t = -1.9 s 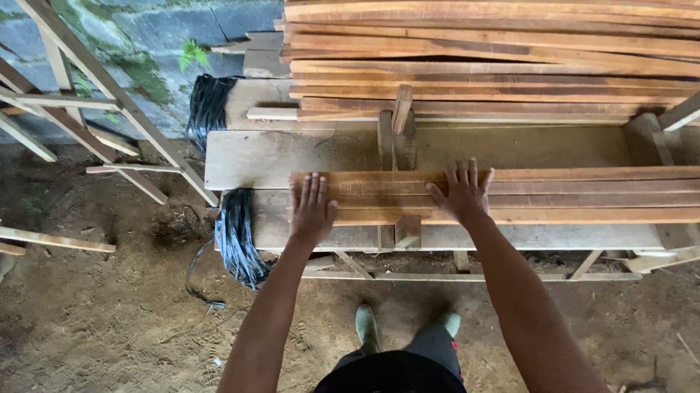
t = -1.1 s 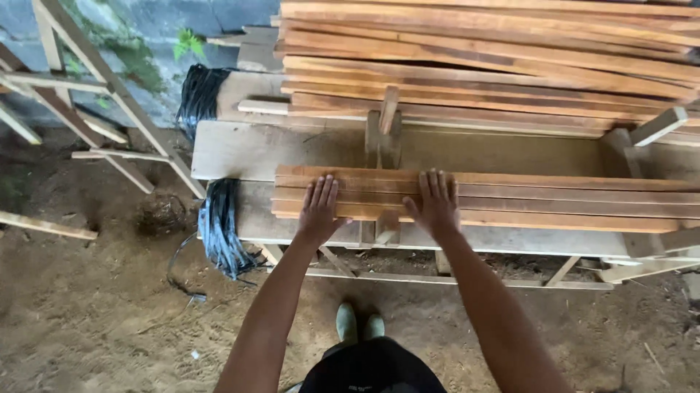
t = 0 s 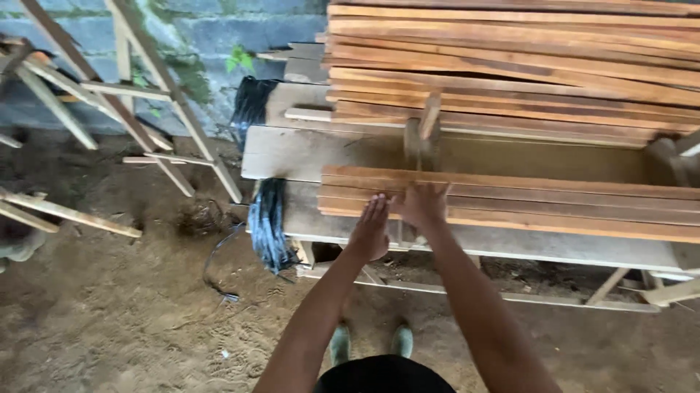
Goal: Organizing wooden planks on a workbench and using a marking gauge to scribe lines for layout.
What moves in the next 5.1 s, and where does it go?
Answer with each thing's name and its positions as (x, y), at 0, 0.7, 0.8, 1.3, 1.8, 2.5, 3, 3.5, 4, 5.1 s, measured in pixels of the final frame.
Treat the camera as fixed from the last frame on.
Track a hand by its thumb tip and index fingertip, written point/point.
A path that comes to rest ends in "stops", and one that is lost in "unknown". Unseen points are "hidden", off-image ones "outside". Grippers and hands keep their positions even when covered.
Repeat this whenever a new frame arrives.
black plastic tying strip: hidden hidden hidden hidden hidden (344, 186) (403, 179) (423, 187) (436, 180) (445, 158)
bundle of orange wooden slats: (512, 204) (508, 201) (509, 200) (515, 200) (517, 198) (534, 199) stops
left hand: (385, 234)/(385, 198) (289, 182)/(285, 181) (284, 188)/(272, 184) (272, 197)/(276, 189) (280, 186)/(287, 177) (361, 203)/(375, 189) (401, 221)/(403, 210) (438, 198)/(441, 192) (417, 180)/(418, 176) (439, 162)/(442, 156)
right hand: (394, 197)/(408, 189) (399, 190)/(411, 200) (399, 190)/(408, 197) (399, 192)/(411, 197) (394, 186)/(406, 197) (403, 176)/(388, 189) (423, 187)/(416, 181) (453, 205)/(447, 192) (505, 197)/(498, 193) (451, 161)/(450, 154)

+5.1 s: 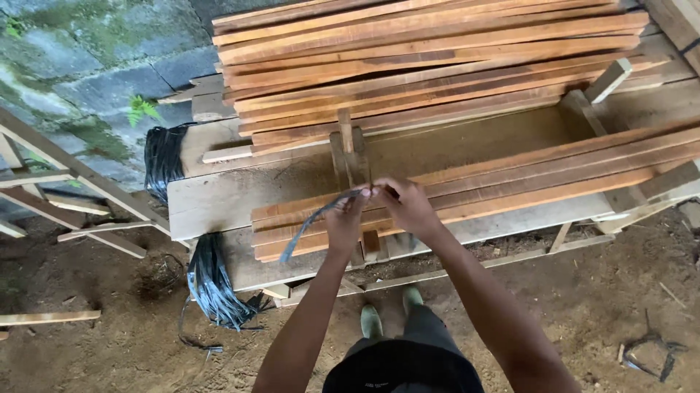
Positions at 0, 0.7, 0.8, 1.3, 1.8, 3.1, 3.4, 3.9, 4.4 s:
black plastic tying strip: (370, 190) (426, 145) (435, 137) (455, 136) (458, 141) (488, 133) (476, 121) (454, 140) (453, 132)
left hand: (365, 195)/(367, 187) (370, 172)/(372, 171) (372, 169)/(374, 166) (391, 165)/(391, 162) (384, 165)/(382, 162) (431, 223)/(435, 226) (417, 240)/(422, 244) (396, 223)/(411, 232) (406, 223)/(412, 230)
right hand: (375, 193)/(373, 185) (436, 143)/(434, 137) (444, 132)/(443, 130) (407, 155)/(401, 141) (412, 156)/(412, 153) (435, 142)/(433, 143) (434, 149)/(422, 149) (415, 174)/(418, 178) (406, 162)/(413, 167)

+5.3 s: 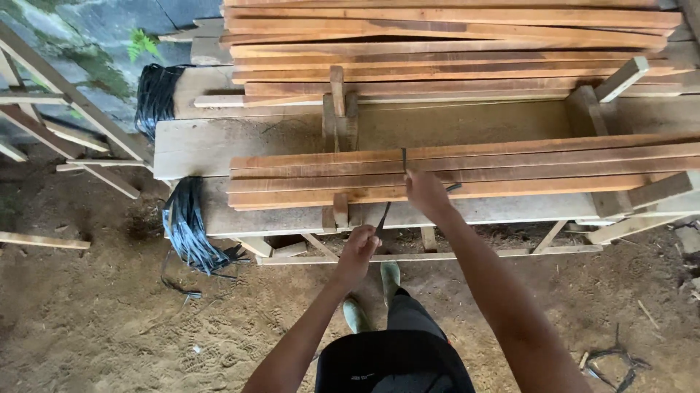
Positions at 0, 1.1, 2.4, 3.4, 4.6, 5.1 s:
black plastic tying strip: (404, 162) (384, 168) (388, 148) (388, 154) stops
left hand: (375, 236)/(376, 233) (365, 151)/(367, 159) (392, 143)/(381, 137) (397, 148)/(390, 142) (388, 149)/(388, 160) (395, 140)/(389, 154)
right hand: (406, 177)/(407, 176) (402, 168)/(397, 163) (404, 130)/(398, 133) (405, 134)/(399, 144) (408, 135)/(403, 136) (406, 147)/(409, 145)

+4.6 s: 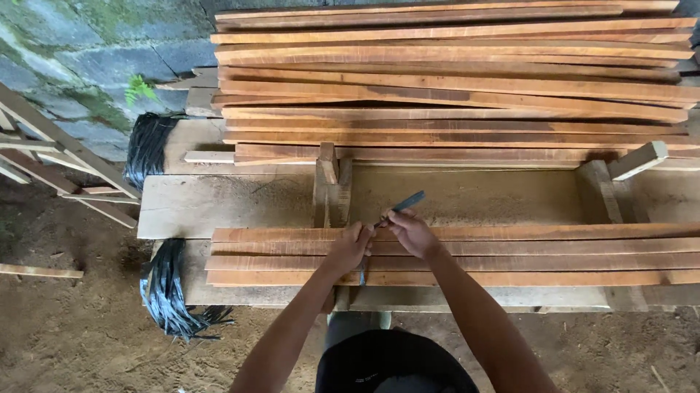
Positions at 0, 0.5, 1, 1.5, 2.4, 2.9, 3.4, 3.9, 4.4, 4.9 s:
left hand: (370, 227)/(372, 236) (377, 223)/(372, 232) (375, 237)/(366, 228) (377, 225)/(375, 237) (359, 214)/(355, 215) (368, 221)/(369, 213) (364, 221)/(351, 218) (363, 219)/(359, 213) (360, 225)/(354, 227) (359, 223)/(354, 216)
right hand: (393, 212)/(387, 212) (391, 222)/(395, 220) (386, 220)/(383, 219) (386, 224)/(384, 217) (384, 207)/(384, 205) (379, 214)/(377, 208) (382, 205)/(380, 212) (378, 215)/(374, 210) (372, 217)/(372, 215) (372, 221)/(371, 212)

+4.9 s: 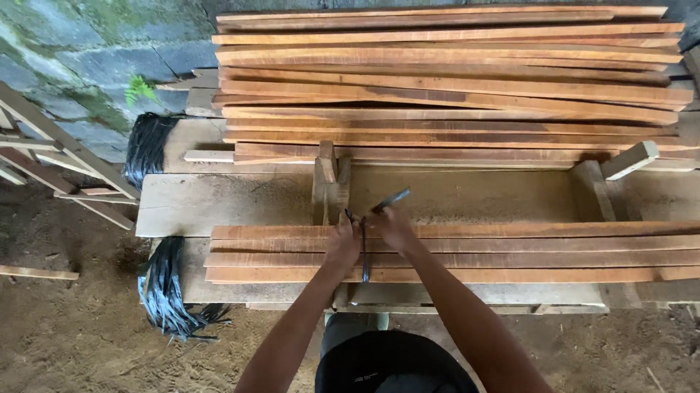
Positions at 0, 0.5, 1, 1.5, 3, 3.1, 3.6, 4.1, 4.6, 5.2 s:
black plastic tying strip: (363, 227) (361, 229) (363, 226) (365, 224) (375, 225) (375, 224) (379, 205) (372, 206) (369, 209) (363, 214)
left hand: (356, 223)/(351, 216) (352, 237)/(346, 219) (354, 232)/(345, 210) (360, 222)/(356, 220) (368, 224)/(368, 218) (367, 228)/(369, 219) (370, 199)/(368, 203) (350, 208)/(360, 207) (353, 203)/(363, 205) (357, 214)/(361, 223)
right hand: (369, 221)/(369, 212) (365, 220)/(365, 217) (369, 218)/(373, 216) (369, 217)/(366, 215) (376, 206)/(384, 208) (377, 205)/(384, 206) (375, 202)/(383, 205) (377, 195)/(375, 195) (373, 174)/(372, 184) (369, 167)/(371, 181)

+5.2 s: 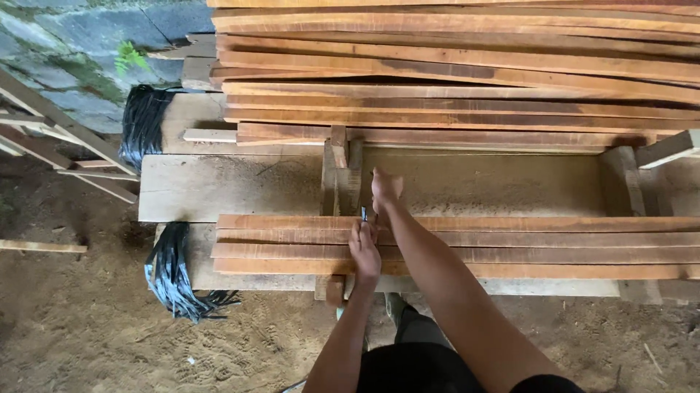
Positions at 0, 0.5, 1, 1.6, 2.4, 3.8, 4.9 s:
black plastic tying strip: (370, 221) (370, 227) (365, 233) (364, 229) (360, 238) (365, 233) (364, 241)
left hand: (364, 223)/(368, 233) (367, 235)/(372, 236) (361, 238)/(368, 241) (358, 239)/(368, 237) (355, 239)/(367, 239) (360, 236)/(368, 245) (359, 242)/(367, 243)
right hand: (376, 167)/(377, 182) (364, 173)/(367, 186) (368, 178)/(368, 178) (370, 167)/(366, 184) (363, 181)/(367, 190) stops

